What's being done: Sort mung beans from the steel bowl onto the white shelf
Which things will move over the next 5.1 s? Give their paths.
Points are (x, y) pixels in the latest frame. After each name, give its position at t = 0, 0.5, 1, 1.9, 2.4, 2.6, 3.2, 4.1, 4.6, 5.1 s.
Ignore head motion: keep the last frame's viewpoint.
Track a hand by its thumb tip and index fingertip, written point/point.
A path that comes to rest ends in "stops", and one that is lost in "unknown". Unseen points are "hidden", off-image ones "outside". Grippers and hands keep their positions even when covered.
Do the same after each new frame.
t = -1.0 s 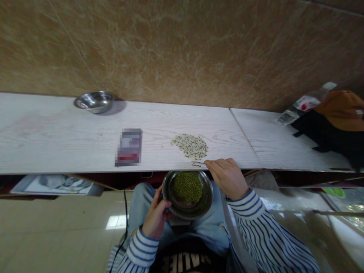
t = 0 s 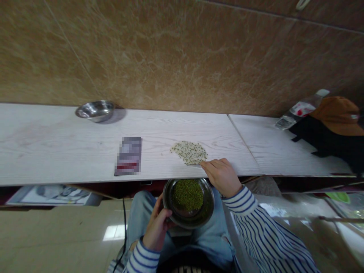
steel bowl of green mung beans: (188, 202) (188, 201) (188, 201) (186, 203) (187, 203) (187, 203) (187, 203) (181, 201) (182, 199) (187, 200)
thin metal sorting tool: (197, 165) (196, 157) (192, 163) (189, 161) (191, 167) (195, 167) (194, 172) (179, 169) (179, 175) (196, 173)
left hand: (171, 210)/(167, 192) (170, 208)/(166, 192) (171, 209)/(165, 192) (168, 211)/(164, 193) (170, 212)/(165, 194) (170, 212)/(165, 193) (169, 212)/(165, 194) (163, 209)/(158, 191) (165, 207)/(161, 190) (169, 208)/(166, 189)
right hand: (204, 168)/(200, 165) (204, 160)/(201, 157) (200, 166)/(196, 163) (196, 166)/(192, 163) (200, 171)/(195, 167) (204, 172)/(198, 169) (203, 176)/(199, 173) (189, 174)/(183, 170) (190, 177)/(184, 174) (206, 177)/(201, 173)

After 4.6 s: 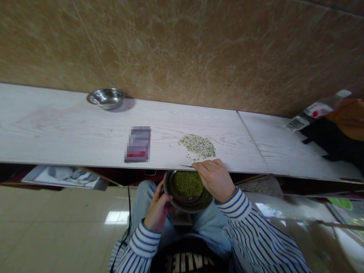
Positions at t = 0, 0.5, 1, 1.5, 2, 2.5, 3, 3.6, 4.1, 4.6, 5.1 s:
thin metal sorting tool: (188, 166) (204, 166) (199, 149) (200, 148) (198, 158) (203, 163) (200, 161) (202, 162) (202, 167) (196, 165) (192, 162)
right hand: (198, 169)/(192, 166) (214, 170)/(209, 167) (207, 152)/(204, 149) (207, 151)/(202, 148) (208, 162)/(202, 159) (213, 168)/(208, 164) (209, 167)/(204, 162) (212, 167)/(207, 163) (212, 172)/(207, 168) (205, 170)/(200, 165) (200, 169)/(196, 164)

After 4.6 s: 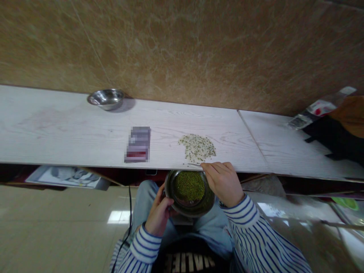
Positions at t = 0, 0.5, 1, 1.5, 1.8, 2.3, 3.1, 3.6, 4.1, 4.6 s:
steel bowl of green mung beans: (189, 193) (186, 190) (184, 189) (183, 188) (183, 187) (185, 188) (183, 188) stops
thin metal sorting tool: (196, 165) (192, 162) (192, 157) (188, 160) (185, 169) (194, 152) (188, 147) (189, 154) (186, 160) (192, 153)
left hand: (172, 199)/(168, 183) (169, 197)/(164, 181) (167, 195)/(163, 179) (166, 195)/(162, 178) (167, 192)/(163, 176) (168, 193)/(164, 178) (166, 193)/(163, 178) stops
right hand: (205, 170)/(200, 165) (200, 169)/(196, 164) (200, 163)/(197, 158) (197, 166)/(193, 161) (194, 175)/(189, 170) (201, 157)/(198, 154) (194, 152)/(190, 148) (198, 159)/(193, 156) (194, 165)/(190, 161) (200, 159)/(197, 155)

